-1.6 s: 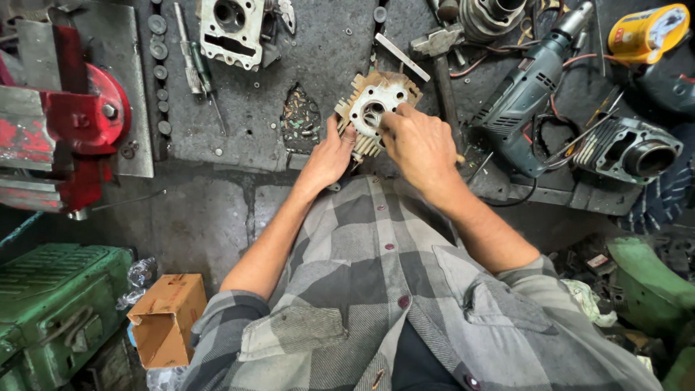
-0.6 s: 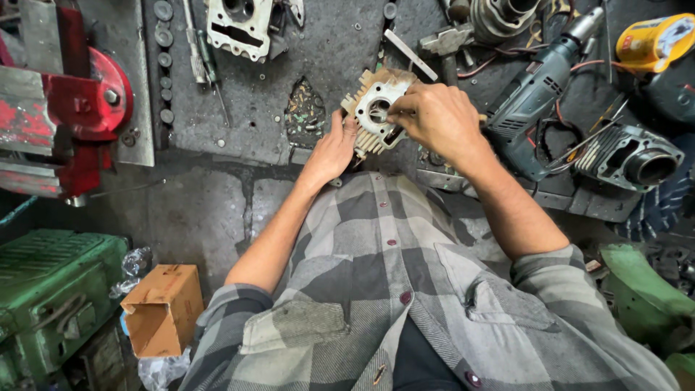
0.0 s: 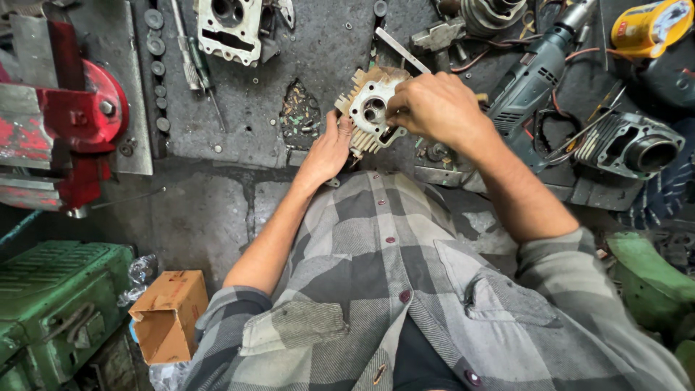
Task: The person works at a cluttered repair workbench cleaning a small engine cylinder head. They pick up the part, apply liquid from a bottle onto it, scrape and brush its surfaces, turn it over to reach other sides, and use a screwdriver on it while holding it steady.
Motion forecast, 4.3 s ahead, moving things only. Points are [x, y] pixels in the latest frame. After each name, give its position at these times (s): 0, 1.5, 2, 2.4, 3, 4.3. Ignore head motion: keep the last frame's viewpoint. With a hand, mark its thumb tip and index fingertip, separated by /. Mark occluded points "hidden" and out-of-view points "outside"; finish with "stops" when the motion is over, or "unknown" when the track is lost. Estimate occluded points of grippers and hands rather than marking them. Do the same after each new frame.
finned cylinder head with brown grime and intake pipe: [374, 109] [384, 105] [384, 104] [384, 102] [372, 122] [345, 131]
yellow-handled scraper: [458, 101] [464, 112] [470, 106] [470, 81] [462, 118] outside
left hand: [345, 118]/[338, 110] [386, 109]/[348, 109] [388, 109]/[351, 107] [389, 110]/[354, 108] [350, 143]/[336, 114] [319, 149]/[318, 122]
right hand: [396, 124]/[393, 115] [413, 101]/[418, 93] [415, 110]/[418, 98] [420, 86]/[420, 88] [405, 123]/[409, 114] [369, 132]/[360, 113]

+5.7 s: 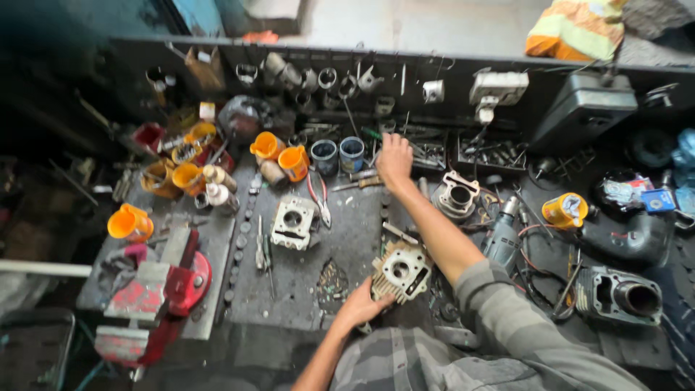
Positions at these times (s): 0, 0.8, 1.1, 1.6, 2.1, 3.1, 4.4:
finned cylinder head with brown grime and intake pipe: [400, 272] [403, 271] [404, 271] [411, 273] [416, 270] [414, 275] [410, 300]
long green-handled screwdriver: [375, 136] [388, 162] [407, 139] [531, 210] [472, 231] [453, 308] [417, 235]
left hand: [400, 294]/[378, 272] [402, 293]/[382, 270] [398, 294]/[376, 272] [404, 304]/[378, 270] [415, 299]/[382, 271] [414, 305]/[381, 283] [407, 332]/[381, 309]
right hand: [379, 146]/[383, 126] [395, 177]/[396, 152] [402, 144]/[403, 144] [589, 204]/[522, 196] [499, 216]/[477, 233] [518, 278]/[488, 288] [444, 226]/[449, 253]

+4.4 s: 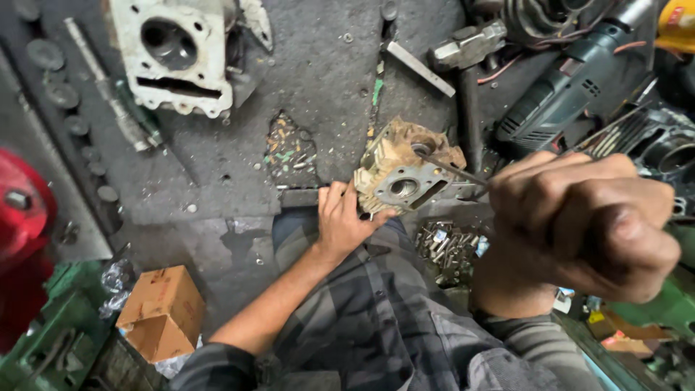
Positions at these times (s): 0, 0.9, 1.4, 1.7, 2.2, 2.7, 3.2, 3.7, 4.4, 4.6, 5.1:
finned cylinder head with brown grime and intake pipe: [404, 171] [407, 181] [402, 182] [393, 188] [391, 191] [384, 173] [409, 161] [404, 168] stops
long green-handled screwdriver: [510, 193] [535, 202] [539, 209] [571, 166] [525, 208] [543, 200] [562, 298] [450, 178] [463, 123] [461, 119] [491, 113]
flat steel bar: [420, 68] [420, 68] [420, 68] [420, 68] [420, 68] [420, 68] [420, 68] [412, 63] [623, 3] [600, 29] [579, 50]
left hand: [396, 213]/[361, 179] [401, 220]/[371, 176] [399, 223]/[366, 175] [396, 224]/[363, 177] [396, 225]/[362, 179] [393, 211]/[367, 179] [460, 256]/[479, 195] [454, 205]/[454, 169] [482, 134]/[473, 127] [478, 135]/[471, 123] [511, 122]/[498, 111]
right hand: [618, 228]/[574, 253] [656, 261]/[620, 264] [653, 258]/[621, 256] outside/[669, 206] [628, 246]/[590, 240] [650, 280]/[596, 257] [546, 317]/[546, 280] [407, 75]/[423, 49] outside [636, 15]/[600, 31] [593, 49]/[578, 44]

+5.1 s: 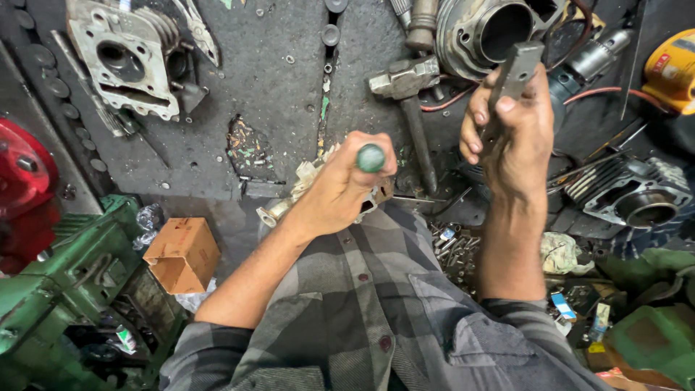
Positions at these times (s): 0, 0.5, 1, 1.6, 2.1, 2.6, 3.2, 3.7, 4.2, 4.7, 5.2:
finned cylinder head with brown grime and intake pipe: [339, 187] [339, 187] [339, 187] [339, 187] [339, 187] [347, 183] [349, 185] [341, 183] [314, 178] stops
yellow-handled scraper: outside outside outside outside outside outside outside outside [238, 115] [232, 95] [196, 96]
long green-handled screwdriver: [366, 162] [397, 168] [409, 183] [394, 193] [342, 243] [377, 259] [429, 282] [458, 264] [476, 259] [451, 273] [455, 271]
flat steel bar: [508, 98] [475, 175] [494, 150] [516, 123] outside stops
left hand: [369, 176]/[386, 157] [405, 181]/[420, 151] [410, 194]/[423, 164] [399, 200]/[411, 188] [354, 243]/[357, 244] [347, 227]/[371, 210] [328, 205]/[311, 172] [319, 195]/[309, 156] [245, 115]/[216, 112] [250, 104]/[210, 73] [44, 35]/outside
right hand: [508, 103]/[500, 94] [504, 186]/[507, 166] [543, 208]/[542, 187] [492, 174]/[511, 177] [439, 172]/[418, 121] [285, 306]/[289, 295] [509, 337]/[494, 315] [578, 324]/[542, 296] [590, 300]/[562, 282] [536, 291]/[509, 276] [544, 289]/[515, 275]

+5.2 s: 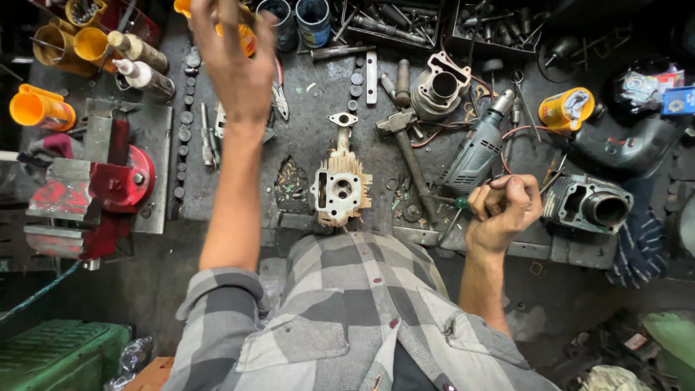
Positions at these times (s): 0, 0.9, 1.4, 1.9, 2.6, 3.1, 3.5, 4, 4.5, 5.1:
finned cylinder head with brown grime and intake pipe: [341, 189] [345, 187] [344, 188] [344, 176] [363, 208] [348, 201] [348, 202] [348, 201] [352, 202] [357, 199]
yellow-handled scraper: [278, 111] [244, 81] stops
long green-handled screwdriver: [458, 202] [423, 175] [423, 183] [455, 187] [481, 248] [430, 216] [411, 216] [407, 212] [404, 213] [424, 206]
left hand: [273, 10]/outside [365, 231]/[355, 175] [348, 240]/[346, 192] [356, 202]/[339, 181] [353, 186]/[359, 172] [336, 173]/[336, 161] [333, 175]/[340, 167] [352, 213]/[339, 171] [366, 214]/[345, 166] [371, 213]/[350, 163]
right hand: [521, 182]/[501, 190] [442, 158]/[431, 156] [450, 170]/[434, 177] [474, 170]/[464, 180] [608, 359]/[554, 298] [478, 267]/[471, 236] [448, 253]/[439, 227] [443, 243]/[454, 225] [488, 262]/[491, 248] [484, 251]/[482, 226]

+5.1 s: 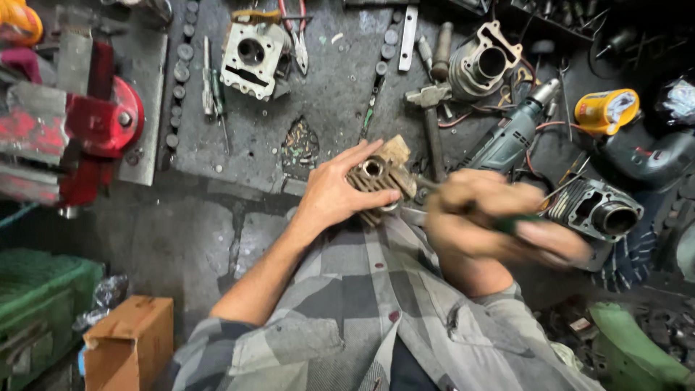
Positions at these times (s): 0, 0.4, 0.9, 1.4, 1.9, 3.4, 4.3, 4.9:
finned cylinder head with brown grime and intake pipe: [379, 179] [371, 172] [372, 176] [371, 177] [372, 185] [377, 125] [376, 116] [375, 118]
long green-handled screwdriver: [472, 209] [523, 227] [469, 203] [441, 205] [498, 250] [438, 84] [445, 108] [465, 99]
left hand: [396, 199]/[379, 139] [384, 189]/[370, 134] [380, 195]/[374, 142] [372, 198]/[372, 146] [371, 207]/[379, 159] [377, 143]/[369, 81] [384, 135]/[364, 85] [381, 135]/[365, 87]
right hand: [535, 269]/[540, 244] [564, 287]/[591, 243] [531, 241]/[524, 223] [461, 220]/[491, 227] [477, 254]/[496, 263] [483, 74]/[462, 102] [495, 102]/[473, 133] [538, 75]/[503, 113]

